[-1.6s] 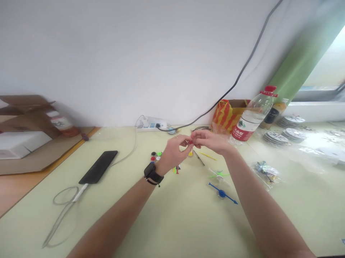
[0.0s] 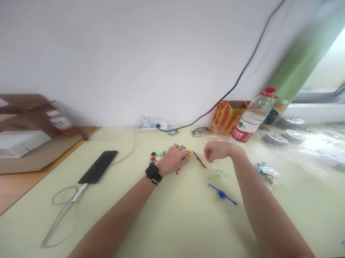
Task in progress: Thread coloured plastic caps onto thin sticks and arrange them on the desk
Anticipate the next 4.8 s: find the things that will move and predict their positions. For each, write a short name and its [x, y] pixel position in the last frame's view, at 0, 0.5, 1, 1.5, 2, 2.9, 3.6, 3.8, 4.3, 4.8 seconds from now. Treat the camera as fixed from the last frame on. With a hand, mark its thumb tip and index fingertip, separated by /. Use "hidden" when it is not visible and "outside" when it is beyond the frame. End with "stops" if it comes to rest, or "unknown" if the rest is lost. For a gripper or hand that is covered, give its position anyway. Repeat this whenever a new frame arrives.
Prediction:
white plastic stick: [217, 170] [195, 135] [192, 141] [194, 147] [204, 158] stops
white round cap: [217, 172] [204, 159] [190, 146] [192, 149] [191, 153] [190, 159] stops
green plastic stick: [220, 176] [220, 176] [220, 176] [220, 176] [220, 176] [217, 174] [195, 143] [192, 140] [185, 134] [188, 138]
green round cap: [220, 174] [220, 174] [220, 174] [220, 174] [220, 174] [216, 174] [193, 143] [191, 140] [185, 135] [185, 142]
left hand: [189, 159]/[192, 155] [197, 153]/[195, 152] [194, 148]/[194, 147] [194, 152]/[193, 152] [194, 164]/[195, 167] [209, 176]/[207, 178] [186, 137]/[183, 144] [185, 135]/[180, 143] [188, 139]/[189, 134] [187, 144]/[191, 141]
right hand: [212, 163]/[210, 163] [193, 141]/[193, 135] [193, 147]/[192, 145] [194, 150]/[193, 149] [204, 152]/[203, 152] [206, 153]/[207, 155] [191, 148]/[193, 147] [188, 144]/[186, 140] [186, 133]/[189, 137] [188, 144]/[187, 143]

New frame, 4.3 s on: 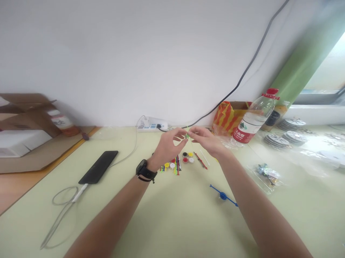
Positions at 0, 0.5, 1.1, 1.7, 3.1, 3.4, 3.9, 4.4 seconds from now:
green plastic stick: [188, 135] [191, 139] [190, 149] [191, 144] [204, 156] stops
green round cap: [187, 136] [187, 143] [186, 148] [186, 153] hidden hidden hidden [182, 169]
blue plastic stick: [224, 196] [224, 196] [224, 196] [224, 196] [208, 165] [198, 148] [205, 147] [207, 157]
blue round cap: [223, 196] [223, 196] [223, 196] [223, 196] [207, 165] [196, 150] [195, 163] [194, 171]
left hand: [190, 140]/[191, 135] [189, 145]/[192, 142] [189, 156]/[190, 154] [188, 157]/[184, 156] [190, 165]/[191, 158] [197, 158]/[200, 147] [198, 165]/[197, 165] [197, 169]/[201, 160]
right hand: [188, 133]/[190, 138] [190, 145]/[189, 143] [191, 154]/[188, 152] [193, 151]/[193, 149] [211, 167]/[208, 164] [199, 151]/[199, 149] [204, 151]/[200, 150] [209, 154]/[207, 152]

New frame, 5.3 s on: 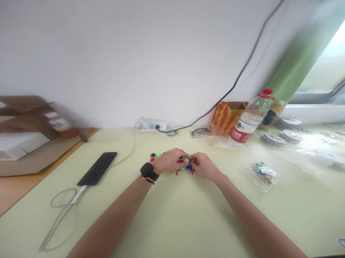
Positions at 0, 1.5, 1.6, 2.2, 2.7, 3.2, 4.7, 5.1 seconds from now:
clear plastic bag: [263, 173] [234, 173] [229, 171] [219, 156] [222, 134] [213, 133] hidden hidden
blue plastic stick: hidden hidden hidden hidden [202, 160] [207, 160] [191, 144] [199, 140]
blue round cap: hidden hidden hidden hidden [202, 161] [205, 160] [189, 148] [198, 143]
left hand: [188, 164]/[189, 163] [183, 154]/[183, 153] [184, 154]/[184, 152] [192, 145]/[192, 144] [199, 156]/[199, 153] [209, 164]/[209, 161] [196, 143]/[195, 144] [199, 142]/[198, 140]
right hand: [194, 164]/[191, 165] [241, 167]/[242, 172] [236, 166]/[238, 172] [223, 147]/[225, 145] [231, 129]/[233, 126] [217, 130]/[218, 130] [218, 176]/[215, 166] [199, 142]/[197, 141]

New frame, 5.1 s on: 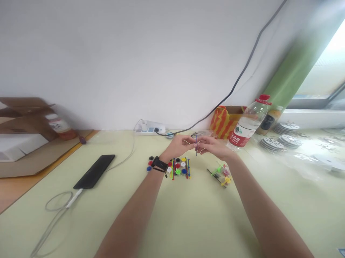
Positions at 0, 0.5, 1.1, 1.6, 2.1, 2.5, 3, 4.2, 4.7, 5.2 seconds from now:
blue plastic stick: [197, 145] [202, 152] [206, 164] [206, 164] [206, 164] [206, 164] [201, 163] [211, 166] stops
blue round cap: [196, 147] [195, 153] [194, 160] stops
black plastic stick: [215, 176] [215, 176] [216, 176] [220, 170] [231, 158] [211, 141] [199, 138] [200, 143] [206, 145] [212, 161]
black round cap: hidden hidden hidden [222, 171] [231, 157] [209, 142] [197, 138] [199, 141] [202, 153] [206, 163]
left hand: [197, 146]/[197, 144] [201, 160]/[202, 158] [196, 165]/[197, 163] [206, 162]/[205, 161] [207, 155]/[207, 155] [212, 147]/[211, 141] [202, 141]/[200, 139] [204, 145]/[198, 143] [209, 151]/[208, 151] [208, 168]/[210, 167]
right hand: [197, 146]/[196, 145] [205, 159]/[202, 158] [219, 178]/[219, 173] [228, 170]/[222, 170] [237, 158]/[231, 155] [214, 144]/[210, 139] [207, 164]/[205, 164] [201, 146]/[200, 143] [205, 148]/[207, 149] [215, 168]/[219, 167]

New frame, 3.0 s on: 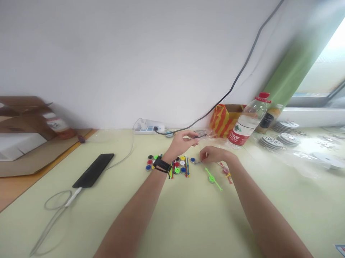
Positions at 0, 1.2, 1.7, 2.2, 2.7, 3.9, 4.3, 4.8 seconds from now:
blue plastic stick: [200, 162] [210, 165] [210, 165] [210, 165] [216, 170] [210, 165] stops
black plastic stick: [198, 137] [199, 142] [205, 144] [211, 159] [215, 168] [211, 166] stops
black round cap: [196, 137] [198, 140] [202, 152] [205, 162] [205, 163] [202, 161] stops
green plastic stick: [213, 179] [213, 179] [213, 179] [213, 179] [213, 179] [196, 133] [200, 135] [210, 154]
green round cap: [211, 179] [211, 179] [211, 179] [211, 179] [211, 179] [196, 133] [197, 137] [199, 164]
left hand: [201, 140]/[200, 137] [203, 144]/[197, 142] [208, 149]/[207, 150] [208, 167]/[209, 166] [210, 169]/[211, 169] [196, 129]/[193, 129] [200, 141]/[201, 136] [202, 170]/[202, 167]
right hand: [207, 163]/[204, 162] [200, 144]/[199, 142] [205, 147]/[206, 148] [215, 166]/[218, 165] [214, 168]/[215, 166] [196, 136]/[199, 135] [200, 140]/[200, 139] [216, 160]/[210, 158]

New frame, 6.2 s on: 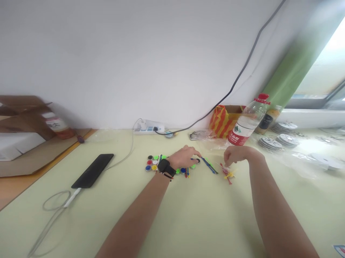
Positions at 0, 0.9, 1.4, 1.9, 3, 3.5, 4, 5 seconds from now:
white plastic stick: [225, 168] [231, 144] [205, 138] [201, 140] [206, 168] stops
white round cap: hidden hidden [204, 139] [199, 143] [200, 165] stops
red stick with cap: [226, 173] [226, 173] [226, 173] [226, 173] [226, 171] [217, 147] [202, 140] [207, 157]
left hand: [199, 162]/[201, 159] [202, 154]/[205, 150] [204, 141]/[205, 137] [204, 148]/[203, 146] [201, 169]/[204, 162] [206, 152]/[207, 146] [206, 146]/[207, 138] [201, 174]/[204, 172]
right hand: [227, 167]/[227, 164] [235, 153]/[231, 150] [205, 138]/[205, 138] [205, 147]/[204, 147] [230, 172]/[227, 170] [219, 148]/[221, 148] [204, 143]/[202, 141] [210, 162]/[205, 161]

